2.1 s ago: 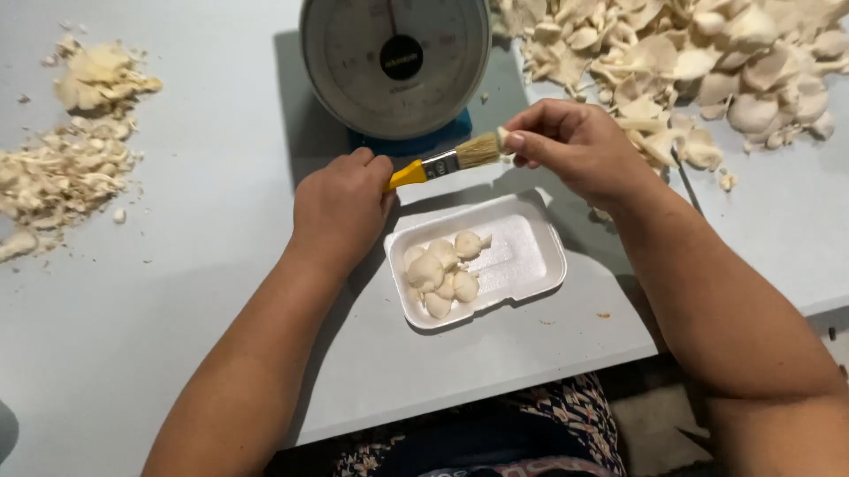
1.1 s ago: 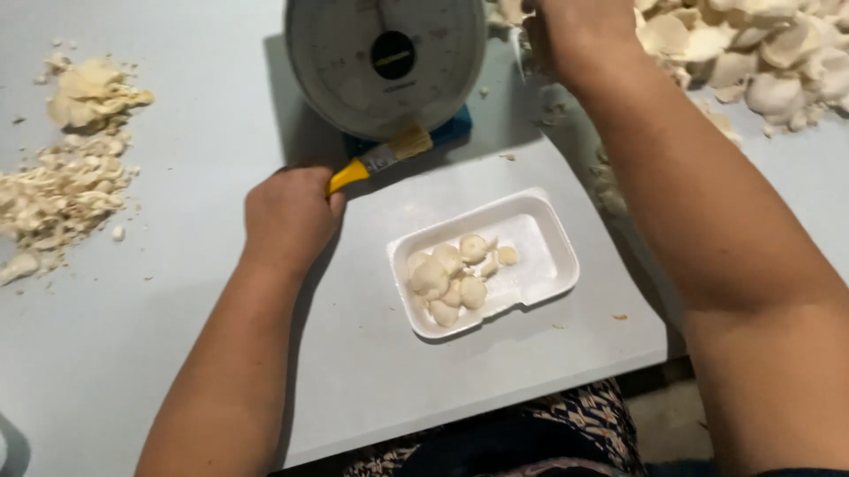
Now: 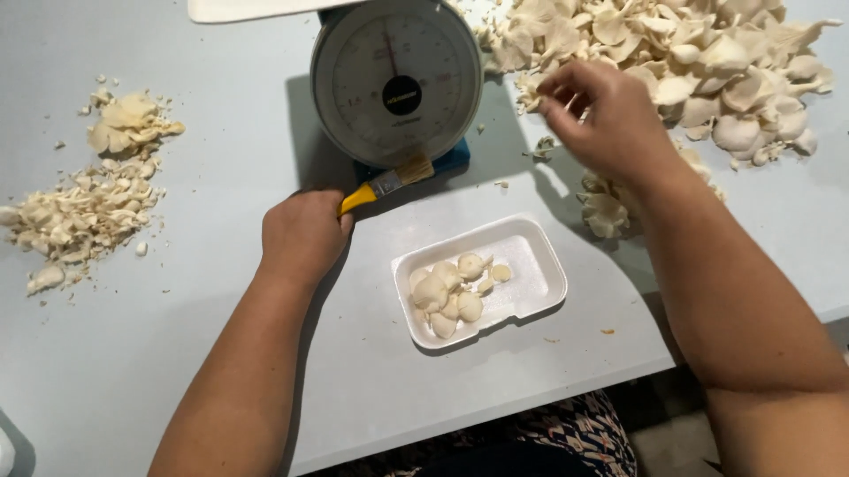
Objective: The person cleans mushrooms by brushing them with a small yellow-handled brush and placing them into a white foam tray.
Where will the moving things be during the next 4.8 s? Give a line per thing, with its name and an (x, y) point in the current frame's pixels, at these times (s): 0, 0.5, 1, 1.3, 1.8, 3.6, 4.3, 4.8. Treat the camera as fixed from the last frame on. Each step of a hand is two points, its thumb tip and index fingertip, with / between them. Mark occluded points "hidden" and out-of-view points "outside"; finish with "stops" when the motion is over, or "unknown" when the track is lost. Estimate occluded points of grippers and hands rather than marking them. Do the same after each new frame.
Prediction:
yellow-handled brush: (385, 184) (420, 190) (407, 180) (401, 187) (395, 193) (388, 196) (413, 195) (402, 196)
small round white mushroom: hidden (483, 159) (480, 158) (477, 176) (473, 286) (467, 296) stops
broad cream oyster mushroom: hidden hidden hidden hidden hidden hidden (476, 175) (496, 204)
left hand: (339, 217)/(335, 225) (378, 224)/(375, 224) (367, 219)/(362, 221) (354, 222)/(347, 223) (352, 225)/(345, 228) (347, 227)/(341, 225) (362, 231)/(358, 235) (355, 228)/(351, 229)
right hand: (542, 111)/(542, 101) (499, 158)/(495, 149) (496, 165)/(495, 149) (502, 185)/(501, 174) (488, 286)/(486, 274) (680, 53)/(683, 55) (499, 183)/(496, 171) (515, 207)/(508, 196)

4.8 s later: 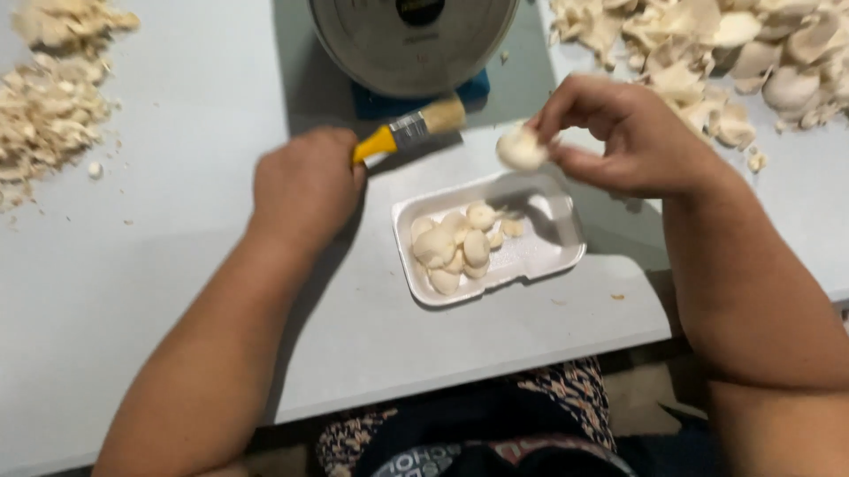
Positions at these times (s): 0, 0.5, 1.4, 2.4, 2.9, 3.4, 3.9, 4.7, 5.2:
yellow-handled brush: (407, 130) (401, 130) (393, 135) (394, 138) (400, 136) (446, 147) (413, 127) (370, 153) (373, 159)
broad cream oyster mushroom: (521, 148) (510, 245) (507, 256) stops
small thin-stemmed mushroom: hidden hidden hidden hidden hidden (508, 117) (528, 92) (514, 214) (488, 216)
left hand: (351, 164)/(346, 164) (343, 162)/(337, 164) (345, 168)/(333, 176) (342, 170)/(336, 178) (347, 170)/(342, 169) (394, 181)/(387, 181) (360, 164)/(355, 165) (327, 192)/(321, 193) (329, 195)/(320, 200)
right hand: (545, 153)/(539, 139) (531, 236)/(529, 237) (839, 68)/(834, 70) outside (664, 16)/outside (518, 119)/(509, 98) (544, 100)/(535, 74) (518, 210)/(524, 200) (501, 232)/(512, 223)

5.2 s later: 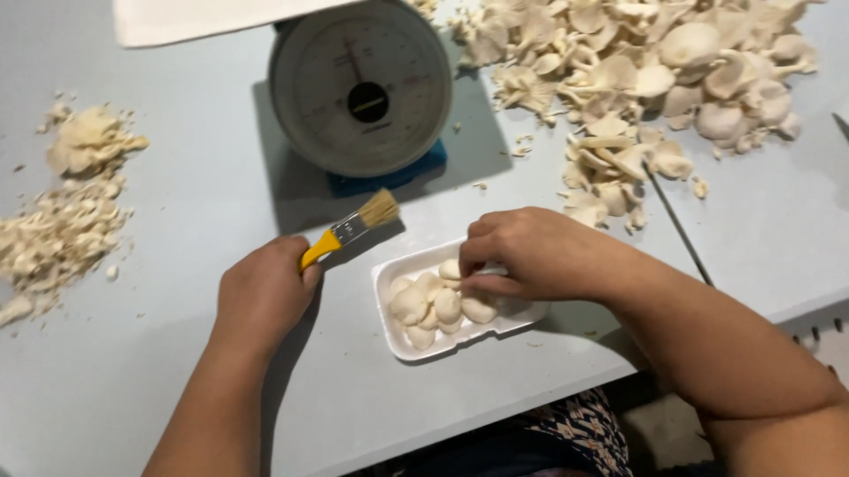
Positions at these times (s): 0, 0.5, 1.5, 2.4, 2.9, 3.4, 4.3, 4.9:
yellow-handled brush: (349, 229) (346, 230) (350, 231) (391, 228) (355, 224) (359, 230) (361, 229) (402, 226)
round cream oyster mushroom: hidden hidden hidden (452, 184) (485, 252) (486, 271) stops
frilly oyster mushroom: hidden hidden hidden hidden hidden hidden (505, 100) (442, 199)
left hand: (312, 267)/(305, 272) (303, 267)/(303, 279) (305, 269)/(305, 278) (351, 266)/(345, 266) (307, 267)/(306, 275) (312, 267)/(309, 278) (312, 268)/(309, 277) (338, 251)/(335, 263)
right hand: (463, 284)/(473, 274) (621, 101)/(626, 97) (584, 114)/(589, 110) (472, 189)/(475, 176) (504, 256)/(505, 252) (501, 269)/(503, 271) (514, 116)/(521, 99) (458, 219)/(454, 194)

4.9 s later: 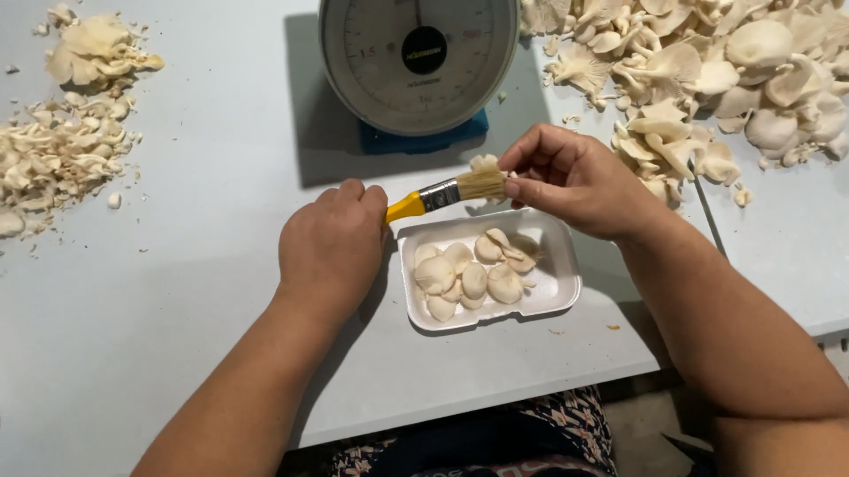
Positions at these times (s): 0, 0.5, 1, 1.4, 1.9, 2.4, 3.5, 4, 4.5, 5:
yellow-handled brush: (439, 195) (439, 199) (393, 189) (393, 189) (389, 193) (389, 191) (396, 193) (424, 195) (407, 174) (398, 181)
frilly oyster mushroom: (486, 172) (495, 164) (480, 225) (472, 253) stops
smooth stemmed oyster mushroom: hidden hidden hidden hidden hidden hidden (640, 40) (535, 125) (507, 160) (529, 255)
left hand: (368, 212)/(364, 225) (378, 220)/(366, 221) (345, 223)/(338, 226) (347, 220)/(338, 225) (338, 225)/(332, 231) (335, 223)/(332, 234) (338, 223)/(334, 233) (373, 221)/(365, 221) (358, 212)/(351, 210) (346, 219)/(341, 216)
right hand: (507, 194)/(505, 168) (517, 177)/(515, 153) (500, 243)/(501, 233) (487, 263)/(492, 253) (687, 53)/(686, 58) (578, 76)/(602, 44) (622, 77)/(660, 42) (550, 128)/(546, 118) (530, 149)/(512, 145) (556, 242)/(536, 239)

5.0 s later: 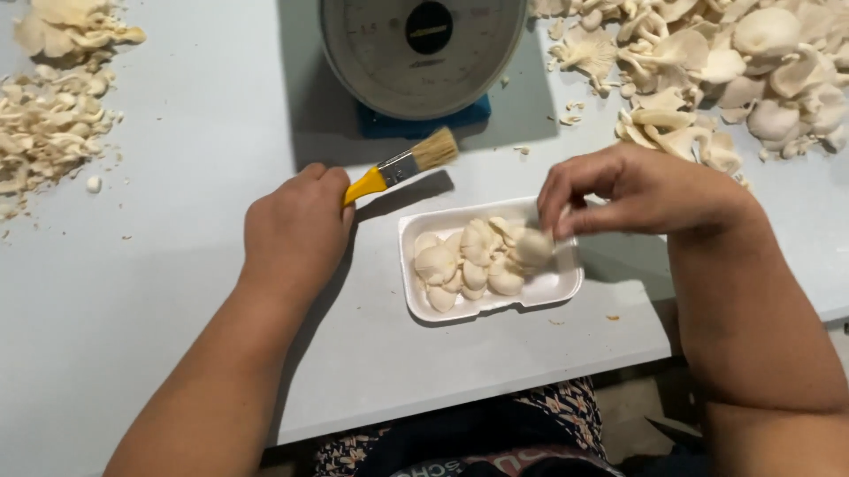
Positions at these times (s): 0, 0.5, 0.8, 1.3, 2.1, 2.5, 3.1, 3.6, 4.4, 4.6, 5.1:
yellow-handled brush: (397, 168) (401, 180) (398, 184) (395, 185) (399, 187) (403, 186) (403, 186) (402, 186) (445, 188) (414, 181) (391, 175)
smooth stemmed oyster mushroom: (533, 246) (548, 266) stops
small long-stemmed mushroom: hidden hidden hidden hidden hidden hidden hidden hidden (515, 156) (507, 158) (510, 257)
left hand: (342, 207)/(337, 204) (346, 210)/(340, 218) (343, 214)/(339, 219) (345, 215)/(341, 222) (342, 216)/(337, 227) (344, 218)/(340, 225) (344, 217)/(341, 224) (341, 217)/(337, 227) (388, 223)/(381, 227) (355, 217)/(351, 217) (334, 213)/(330, 220)
right hand: (563, 233)/(543, 230) (550, 246)/(541, 242) (585, 193)/(567, 189) (756, 83)/(762, 87) (631, 62)/(656, 57) (748, 39)/(754, 30) (763, 63)/(752, 34) (777, 84)/(742, 78) (523, 155)/(517, 146) (527, 163)/(525, 153) (529, 264)/(517, 256)

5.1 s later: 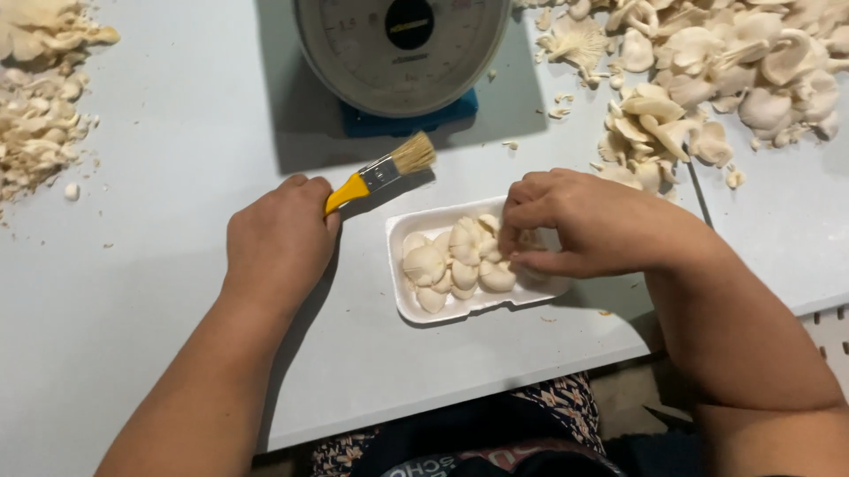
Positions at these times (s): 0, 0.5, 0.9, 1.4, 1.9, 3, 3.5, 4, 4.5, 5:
yellow-handled brush: (378, 174) (374, 177) (372, 180) (374, 181) (376, 182) (422, 186) (380, 161) (368, 161) (364, 164) (359, 166)
large oyster mushroom cluster: hidden hidden (692, 61) (689, 44) (698, 42) (661, 54) stops
fan-shaped white mushroom: hidden hidden hidden hidden hidden (493, 136) (492, 150) (493, 211) (492, 232) (484, 234)
left hand: (321, 215)/(317, 222) (322, 215)/(315, 226) (322, 215)/(313, 227) (324, 217)/(317, 226) (325, 218)/(319, 226) (364, 218)/(360, 229) (328, 204)/(322, 207) (317, 206)/(310, 206) (305, 208)/(307, 215) (307, 210)/(309, 216)
right hand: (518, 262)/(506, 254) (796, 48)/(804, 26) (749, 61)/(742, 59) (737, 25)/(734, 23) outside/(767, 30) (530, 150)/(526, 141) (530, 148)/(529, 138) (531, 194)/(528, 189) (529, 239)/(526, 240) (702, 81)/(704, 70)

